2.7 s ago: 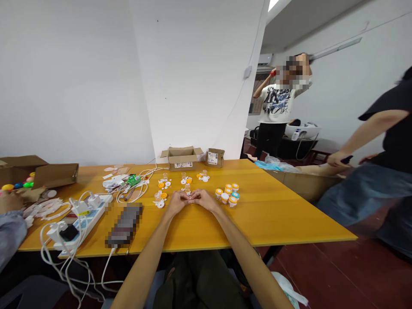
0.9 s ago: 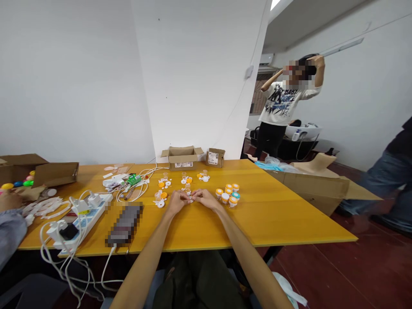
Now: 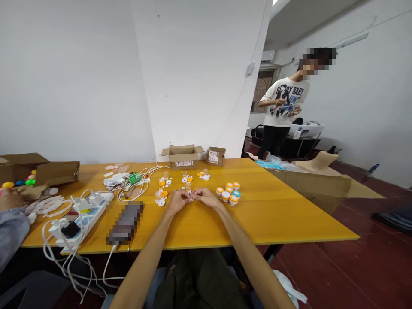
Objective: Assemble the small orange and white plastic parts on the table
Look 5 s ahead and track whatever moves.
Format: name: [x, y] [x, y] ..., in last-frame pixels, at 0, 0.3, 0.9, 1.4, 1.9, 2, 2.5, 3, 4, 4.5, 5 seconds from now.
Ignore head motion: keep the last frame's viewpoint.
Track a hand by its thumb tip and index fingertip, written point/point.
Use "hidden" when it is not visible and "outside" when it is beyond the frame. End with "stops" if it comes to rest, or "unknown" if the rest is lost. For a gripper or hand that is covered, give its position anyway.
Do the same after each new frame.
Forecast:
white round plastic disc: [192, 197] [191, 198] [191, 199] [191, 198] [197, 188] [197, 188] [191, 200] stops
left hand: [192, 200]/[191, 201] [191, 198]/[191, 200] [184, 195]/[186, 196] [184, 196]/[187, 197] [185, 196]/[188, 198] [186, 196]/[188, 198] [186, 196]/[188, 197] [186, 196]/[189, 198] [182, 197]/[188, 196] [179, 198]/[184, 190] [181, 198]/[190, 192]
right hand: [189, 198]/[190, 202] [189, 195]/[189, 198] [189, 197]/[188, 198] [191, 195]/[190, 197] [197, 186]/[197, 188] [197, 187]/[197, 188] [191, 198]/[189, 200] [199, 194]/[194, 195] [195, 194]/[193, 197] [195, 192]/[193, 196] [199, 191]/[194, 191]

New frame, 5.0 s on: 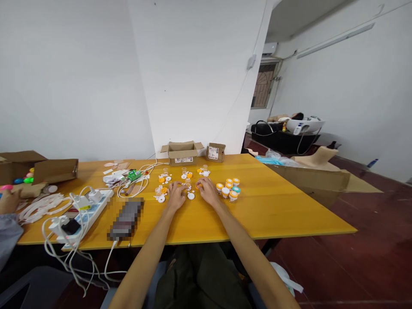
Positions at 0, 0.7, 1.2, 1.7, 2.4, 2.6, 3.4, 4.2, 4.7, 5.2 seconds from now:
left hand: [181, 195]/[189, 189] [182, 194]/[189, 189] [181, 195]/[190, 189] [179, 193]/[187, 188] [192, 196]/[192, 191] [192, 196]/[191, 193] [194, 195]/[194, 190] [191, 196]/[193, 196] [192, 196]/[193, 198] [188, 194]/[191, 195]
right hand: [198, 188]/[194, 187] [197, 190]/[192, 185] [197, 189]/[193, 186] [192, 191]/[190, 192] [190, 191]/[188, 193] [190, 192]/[188, 195] [193, 188]/[192, 189] [197, 191]/[197, 191] [198, 188]/[196, 189] [199, 187]/[196, 186]

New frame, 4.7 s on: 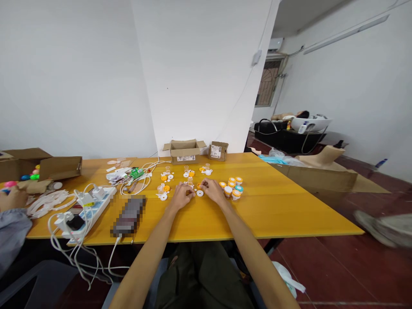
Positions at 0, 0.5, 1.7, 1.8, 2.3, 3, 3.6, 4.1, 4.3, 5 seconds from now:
orange plastic cap: hidden [200, 185] [191, 179] [190, 179] [184, 180] [186, 180] [189, 185] stops
left hand: [194, 195]/[195, 197] [190, 192]/[193, 193] [183, 185]/[186, 182] [181, 183]/[184, 179] [182, 183]/[185, 179] [186, 186]/[186, 179] [187, 192]/[190, 183] stops
right hand: [200, 186]/[199, 188] [201, 185]/[198, 184] [191, 179]/[189, 177] [190, 177]/[187, 176] [184, 178]/[182, 182] [187, 172]/[183, 178] [191, 180]/[189, 179] [208, 185]/[205, 177] [214, 188]/[210, 184] [206, 189]/[201, 185]

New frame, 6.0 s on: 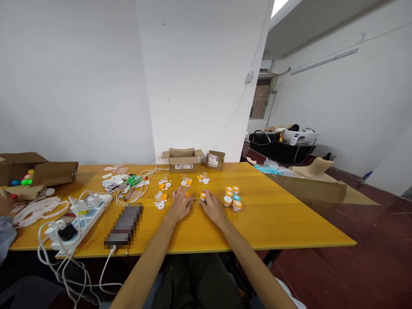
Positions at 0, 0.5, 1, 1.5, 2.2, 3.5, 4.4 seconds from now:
assembled orange and white capsule: [203, 197] [203, 196] [200, 199] [196, 200] [195, 198] stops
right hand: [201, 202]/[200, 194] [201, 202]/[200, 194] [199, 203]/[197, 201] [196, 204]/[194, 202] [196, 196]/[193, 202] stops

